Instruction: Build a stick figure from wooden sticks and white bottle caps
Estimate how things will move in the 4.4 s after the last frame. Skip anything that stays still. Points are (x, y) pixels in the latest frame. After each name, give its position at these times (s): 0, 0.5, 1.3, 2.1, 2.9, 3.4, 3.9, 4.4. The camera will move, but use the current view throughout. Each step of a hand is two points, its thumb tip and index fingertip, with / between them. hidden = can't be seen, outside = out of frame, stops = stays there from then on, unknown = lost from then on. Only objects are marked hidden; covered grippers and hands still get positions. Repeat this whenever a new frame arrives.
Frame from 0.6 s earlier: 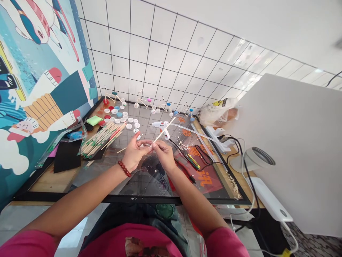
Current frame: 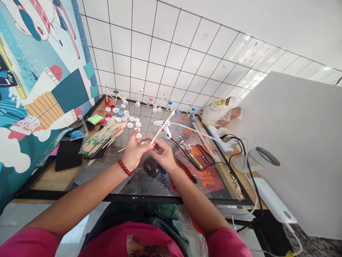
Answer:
long wooden stick: (160, 130) (161, 130) (158, 130) (159, 129) (163, 136) (164, 139) (167, 139) (167, 139)
red-handled cutting pliers: (186, 171) (186, 171) hidden (176, 162) (167, 157) stops
left hand: (153, 145)/(139, 129) (154, 145)/(139, 129) (152, 143)/(137, 128) (152, 142)/(137, 126) (154, 148)/(139, 130) (154, 150)/(137, 127) stops
right hand: (147, 151)/(148, 141) (152, 146)/(148, 143) (163, 151)/(164, 149) (178, 172)/(172, 163) (170, 172)/(160, 163) (167, 169)/(163, 164) (165, 167)/(168, 166) (167, 171)/(166, 167)

